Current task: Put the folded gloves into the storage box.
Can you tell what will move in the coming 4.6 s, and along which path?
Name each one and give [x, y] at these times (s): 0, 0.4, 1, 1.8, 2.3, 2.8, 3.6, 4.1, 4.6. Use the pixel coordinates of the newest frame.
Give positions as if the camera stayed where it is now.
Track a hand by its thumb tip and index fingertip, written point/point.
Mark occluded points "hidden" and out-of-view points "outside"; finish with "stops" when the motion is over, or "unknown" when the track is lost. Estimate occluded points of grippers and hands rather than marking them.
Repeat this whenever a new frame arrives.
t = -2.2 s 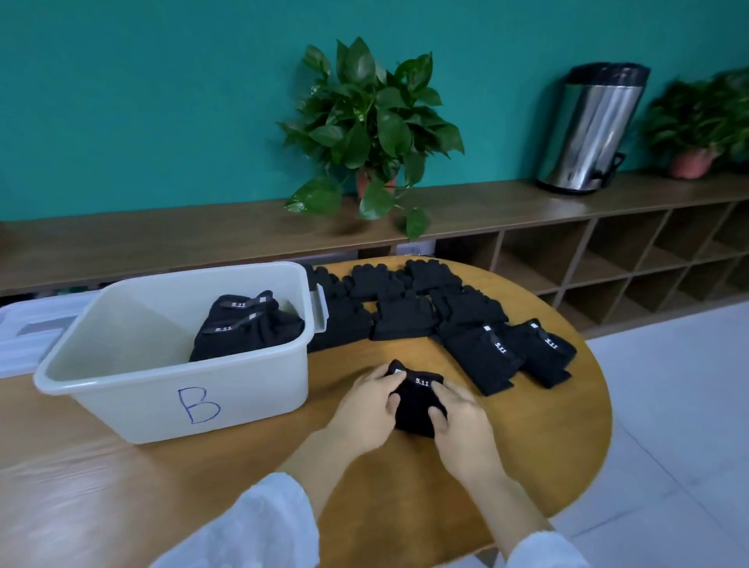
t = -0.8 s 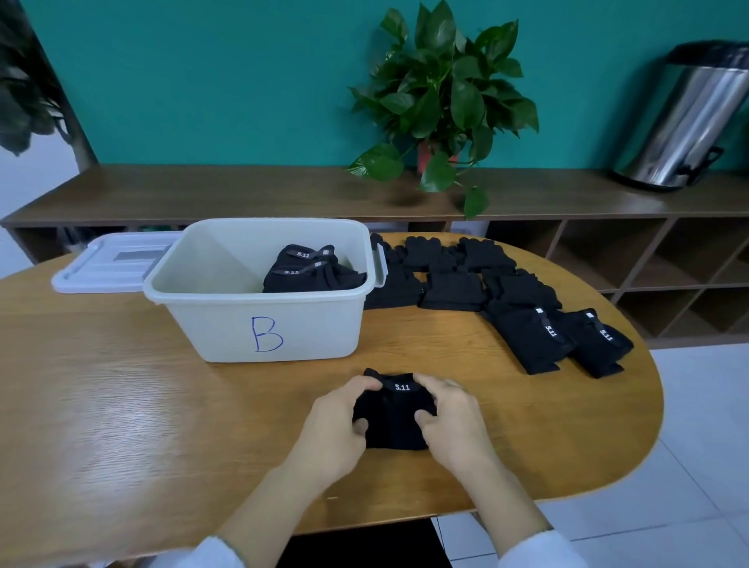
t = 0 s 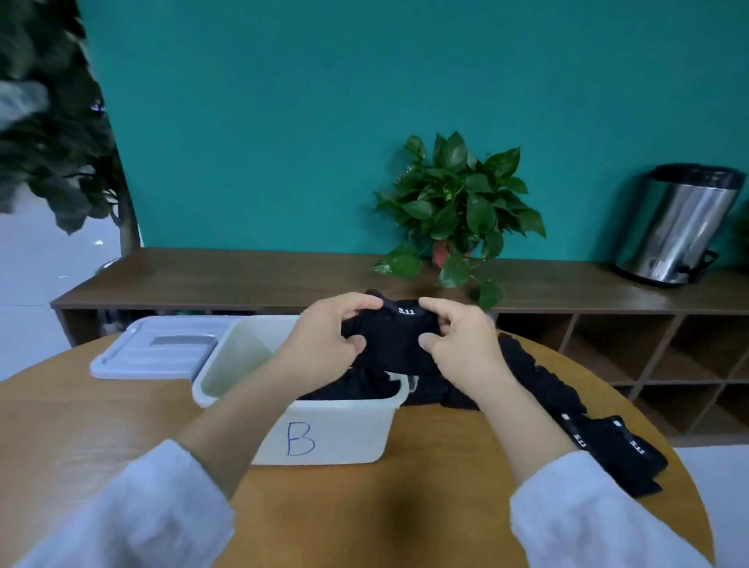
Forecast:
folded black gloves with 5.11 label: [392, 334] [348, 335] [347, 348] [348, 356] [347, 359] [357, 350] stops
folded black gloves with 5.11 label: [573, 436] [573, 436] [573, 436] [573, 436] [573, 436] [573, 436] [567, 453] [556, 480] [502, 524]
folded black gloves with 5.11 label: [626, 453] [626, 453] [626, 453] [626, 453] [626, 453] [626, 453] [615, 441] [582, 447] [514, 466]
left hand: [355, 337]/[380, 303] [318, 337]/[338, 311] [319, 354]/[338, 331] [334, 378]/[339, 353] [335, 377]/[340, 347] [374, 364]/[382, 332] [562, 435]/[571, 405] [558, 455]/[566, 422] [501, 524]/[485, 494]
right hand: [426, 334]/[419, 296] [376, 328]/[368, 303] [371, 341]/[372, 328] [368, 371]/[361, 370] [361, 369]/[354, 365] [403, 368]/[398, 355] [593, 440]/[607, 415] [591, 446]/[594, 431] [523, 489]/[517, 448]

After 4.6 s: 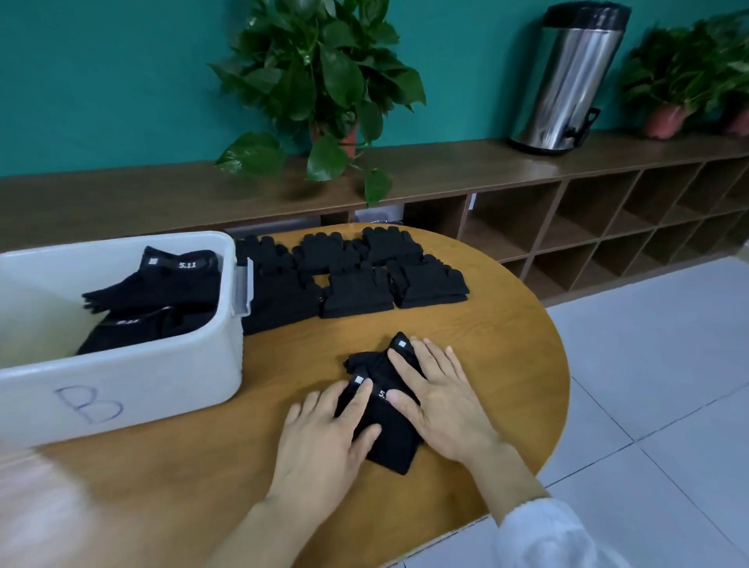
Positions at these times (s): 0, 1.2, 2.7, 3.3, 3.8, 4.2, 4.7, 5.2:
folded black gloves with 5.11 label: [380, 424] [312, 457] [141, 277] [150, 314] [145, 317] [158, 328] [138, 317] [137, 312]
folded black gloves with 5.11 label: [392, 364] [337, 388] stops
left hand: [370, 429]/[360, 401] [275, 455]/[269, 401] [83, 274]/[60, 253] [100, 337]/[111, 296] [98, 341]/[119, 288] [120, 353]/[149, 300] [99, 326]/[116, 284] [242, 363]/[264, 320]
right hand: [390, 389]/[392, 345] [338, 455]/[359, 393] [196, 279]/[176, 248] [186, 302]/[181, 267] [181, 325]/[170, 296] [180, 333]/[177, 313] [181, 314]/[172, 285] [314, 348]/[316, 311]

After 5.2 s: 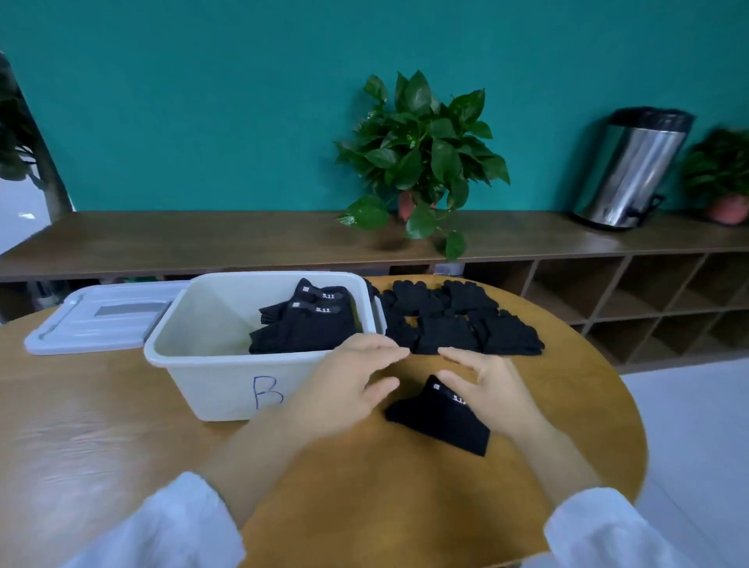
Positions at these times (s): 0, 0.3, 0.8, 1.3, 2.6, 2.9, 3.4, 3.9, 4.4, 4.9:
folded black gloves with 5.11 label: [442, 415] [451, 416] [418, 438] [377, 459] [404, 360] [340, 264] [321, 287] [319, 291] [308, 294] [314, 309]
left hand: [395, 376]/[410, 346] [433, 408]/[445, 380] [400, 444]/[408, 407] [340, 465]/[348, 434] [365, 366]/[390, 318] [301, 267]/[322, 226] [292, 287]/[307, 260] [289, 290]/[302, 266] [294, 307]/[301, 272] [294, 365]/[307, 297]
right hand: [438, 374]/[436, 345] [470, 415]/[466, 386] [448, 441]/[428, 411] [405, 451]/[399, 416] [435, 363]/[434, 318] [372, 263]/[371, 225] [342, 283]/[341, 258] [342, 286]/[341, 261] [301, 294]/[320, 256] [285, 334]/[320, 292]

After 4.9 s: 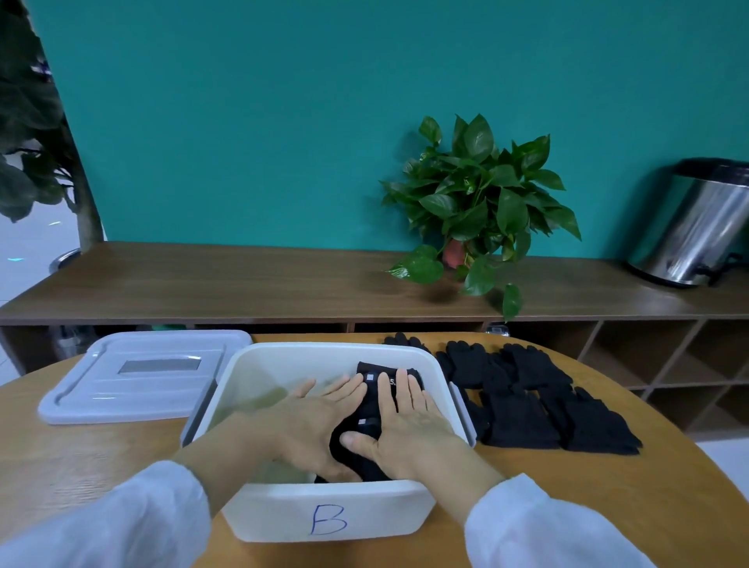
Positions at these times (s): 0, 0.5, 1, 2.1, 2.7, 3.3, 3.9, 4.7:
folded black gloves with 5.11 label: [377, 392] [375, 393] [291, 382] stops
white storage box marked B: [328, 451] [328, 451] [328, 451] [243, 460] [231, 459] stops
folded plain black gloves: [477, 419] [477, 419] [477, 419] [477, 419] [477, 419] [477, 419] [477, 419] [434, 436]
folded plain black gloves: [410, 345] [410, 345] [410, 345] [410, 345] [410, 345] [410, 345] [410, 345] [402, 360]
left hand: [357, 474]/[369, 378] [356, 485]/[364, 380] [358, 457]/[348, 353] [234, 516]/[198, 387] [222, 512]/[186, 387] [332, 468]/[295, 383] [469, 414]/[440, 371] [420, 381]/[407, 361]
right hand: [346, 430]/[383, 370] [343, 431]/[383, 372] [350, 404]/[388, 356] [308, 425]/[361, 376] [304, 418]/[355, 371] [399, 446]/[424, 394] [492, 429]/[493, 391] [429, 378]/[426, 362]

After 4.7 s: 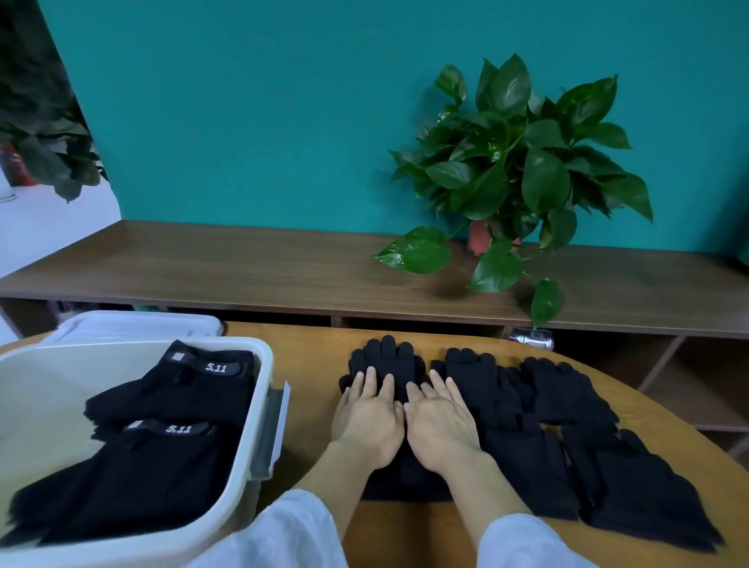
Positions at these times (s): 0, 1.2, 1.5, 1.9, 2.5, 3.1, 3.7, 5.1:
folded plain black gloves: [406, 468] outside outside outside outside outside outside outside
folded plain black gloves: [386, 365] outside outside outside stops
left hand: [396, 396]/[387, 368] outside outside outside outside outside outside outside
right hand: [407, 393]/[411, 371] outside outside outside outside outside outside outside

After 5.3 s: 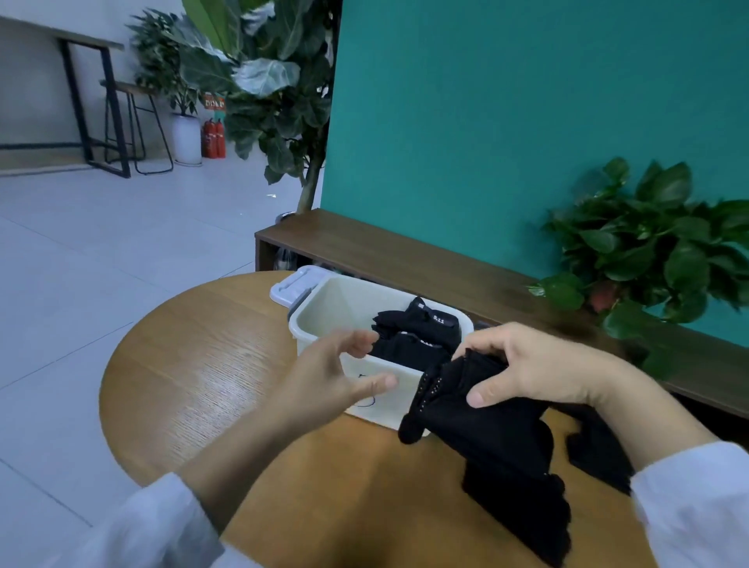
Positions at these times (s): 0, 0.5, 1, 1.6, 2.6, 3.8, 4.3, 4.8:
folded plain black gloves: [482, 412] [472, 261] [433, 239] [385, 262] [339, 345] [340, 338] [343, 348] [345, 349]
left hand: [395, 382]/[378, 338] [376, 333]/[313, 295] [363, 332]/[314, 278] [348, 349]/[319, 281] [330, 369]/[310, 287] [335, 363]/[315, 287] [343, 366]/[322, 290] [352, 354]/[330, 289]
right hand: [469, 399]/[456, 377] [467, 260]/[458, 247] [426, 245]/[419, 233] [380, 275]/[368, 260] [347, 353]/[327, 342] [351, 336]/[327, 326] [364, 355]/[342, 347] [367, 354]/[342, 346]

